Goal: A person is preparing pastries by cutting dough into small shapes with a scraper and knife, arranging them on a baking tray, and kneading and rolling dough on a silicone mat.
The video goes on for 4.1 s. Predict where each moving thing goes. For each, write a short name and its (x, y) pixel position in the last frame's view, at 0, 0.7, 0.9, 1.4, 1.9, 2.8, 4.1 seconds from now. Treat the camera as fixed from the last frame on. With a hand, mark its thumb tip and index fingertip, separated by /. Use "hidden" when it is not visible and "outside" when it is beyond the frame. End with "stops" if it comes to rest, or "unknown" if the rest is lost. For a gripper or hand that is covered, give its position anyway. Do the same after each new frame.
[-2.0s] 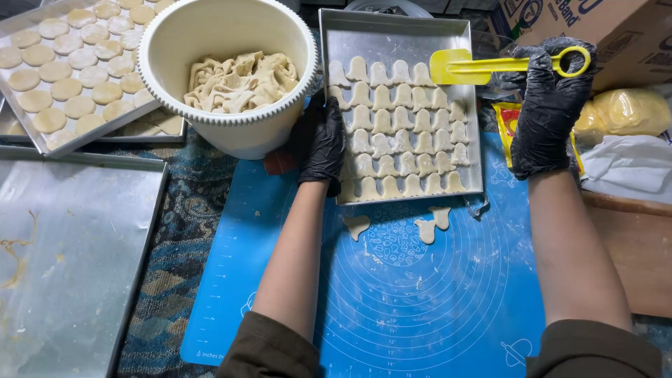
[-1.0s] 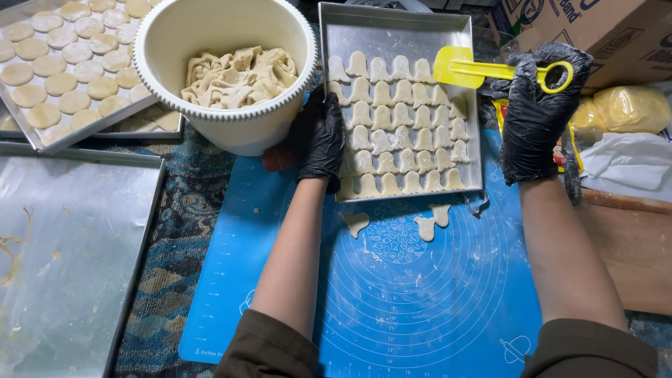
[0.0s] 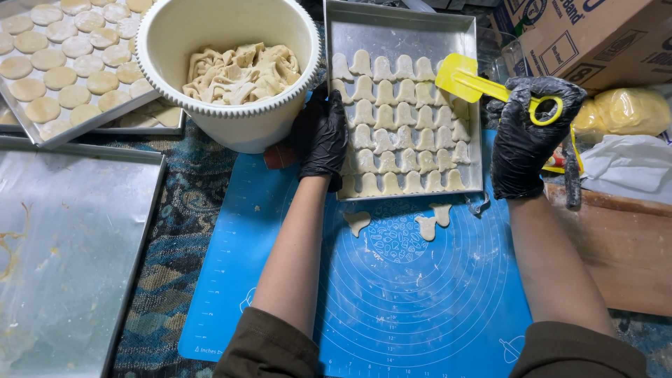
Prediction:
yellow plastic spatula: (494, 89) (510, 84) (507, 86) (515, 85) (510, 92) (509, 235) (510, 233)
bell-shaped dough piece: (426, 228) (426, 228) (426, 228) (426, 228) (426, 228) (426, 226) (437, 267)
right hand: (522, 88)/(533, 91) (542, 89)/(545, 86) (535, 84)/(543, 86) (552, 84)/(559, 89) (534, 91)/(545, 94) (549, 223)/(556, 220) (555, 210)/(550, 204)

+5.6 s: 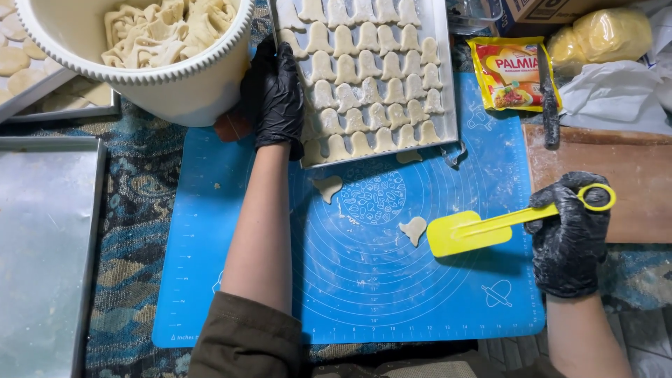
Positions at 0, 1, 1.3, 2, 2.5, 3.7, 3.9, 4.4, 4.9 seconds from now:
yellow plastic spatula: (517, 217) (463, 169) (463, 169) (463, 169) (463, 169) (466, 176) (467, 181) (493, 180) (459, 194)
bell-shaped dough piece: (414, 229) (407, 221) (414, 204) (414, 206) (412, 206) (412, 210) (412, 210) (412, 210) (401, 217)
right hand: (556, 191)/(561, 189) (406, 245)/(387, 223) (413, 222)/(402, 204) (421, 221)/(426, 198) (420, 231)/(421, 204) (475, 184)/(465, 168) (473, 187)/(467, 174) (506, 185)/(481, 171) (465, 205)/(444, 189)

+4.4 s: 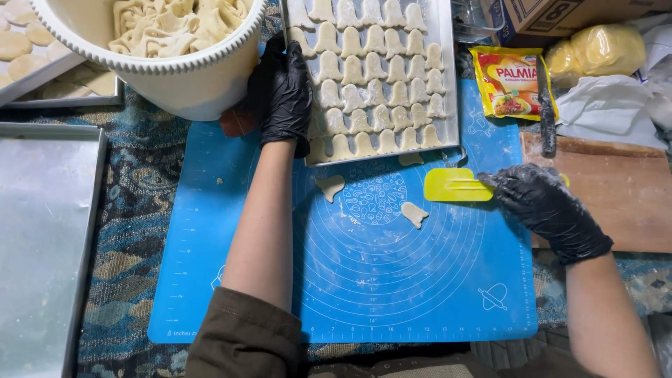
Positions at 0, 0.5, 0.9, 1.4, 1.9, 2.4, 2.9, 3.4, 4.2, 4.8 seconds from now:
yellow plastic spatula: (494, 185) (461, 197) (495, 127) (502, 36) (517, 24) (502, 12) (520, 18) (498, 189) (504, 185) (489, 184)
bell-shaped dough piece: (414, 214) (404, 218) (441, 104) (436, 15) (429, 19) stops
left hand: (291, 43)/(291, 34) (290, 45)/(288, 34) (291, 46)/(287, 35) (292, 45)/(285, 34) (294, 47)/(285, 36) (291, 44)/(284, 34) (292, 43)/(286, 34) (284, 48)/(276, 41) (286, 46)/(271, 34) (285, 49)/(271, 38)
right hand: (507, 190)/(482, 175) (467, 208)/(447, 192) (504, 132)/(492, 111) (527, 52)/(500, 21) (516, 48)/(517, 19) (508, 31)/(507, 24) (527, 29)/(523, 8) (500, 192)/(490, 175) (504, 193)/(495, 171) (490, 185)/(488, 174)

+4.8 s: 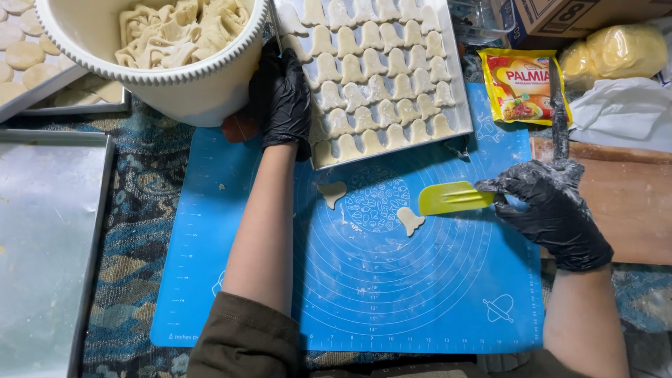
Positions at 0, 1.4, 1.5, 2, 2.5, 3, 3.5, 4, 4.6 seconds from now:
yellow plastic spatula: (494, 192) (458, 183) (454, 184) (449, 184) (449, 184) (449, 184) (449, 183) (458, 171) (440, 166)
right hand: (495, 193)/(493, 181) (468, 192)/(449, 176) (464, 190)/(444, 176) (396, 247)/(406, 207) (406, 240)/(408, 211) (407, 236)/(411, 216) (444, 209)/(440, 192) (470, 176)/(455, 160) (451, 161)/(426, 159)

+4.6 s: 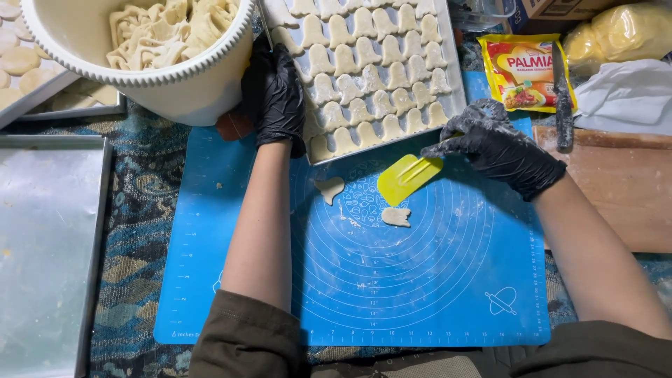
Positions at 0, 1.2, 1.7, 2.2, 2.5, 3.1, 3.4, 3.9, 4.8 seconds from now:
yellow plastic spatula: (438, 158) (491, 201) (491, 189) (434, 217) (471, 169) outside outside outside outside
bell-shaped dough piece: (396, 216) (430, 226) (396, 237) (387, 244) (418, 169) outside outside outside outside
left hand: (278, 48)/(264, 37) (280, 49)/(266, 38) (279, 48)/(269, 39) (281, 49)/(268, 38) (282, 50)/(266, 39) (285, 52)/(268, 38) (291, 52)/(278, 49) (292, 51)/(282, 55) (290, 46)/(277, 49)
right hand: (449, 153)/(423, 151) (499, 211)/(492, 197) (507, 196)/(487, 182) (450, 223)/(422, 213) (484, 175)/(462, 164) outside outside outside (485, 4)/outside

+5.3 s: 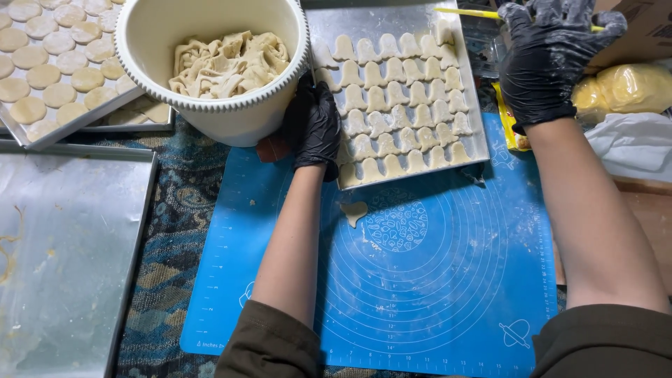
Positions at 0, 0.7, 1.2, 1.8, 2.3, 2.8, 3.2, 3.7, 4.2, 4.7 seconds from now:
yellow plastic spatula: (509, 17) (441, 239) (433, 248) (440, 224) (415, 215) (454, 231) (533, 237) (468, 251) (479, 227) (507, 78)
bell-shaped dough piece: (354, 212) (354, 212) (354, 212) (354, 212) (345, 208) (382, 215) (408, 220) (410, 221) (419, 207) (449, 46)
left hand: (322, 85)/(311, 76) (323, 87)/(308, 73) (325, 86)/(312, 75) (324, 98)/(318, 77) (323, 95)/(315, 75) (323, 86)/(308, 75) (322, 88)/(305, 74) (320, 84)/(307, 73) (320, 86)/(306, 74) (322, 98)/(314, 78)
right hand: (514, 21)/outside (456, 251)/(432, 234) (444, 270)/(425, 235) (451, 234)/(435, 212) (443, 227)/(411, 206) (484, 243)/(439, 217) (550, 249)/(534, 233) (485, 266)/(472, 242) (489, 241)/(475, 214) (515, 92)/(508, 72)

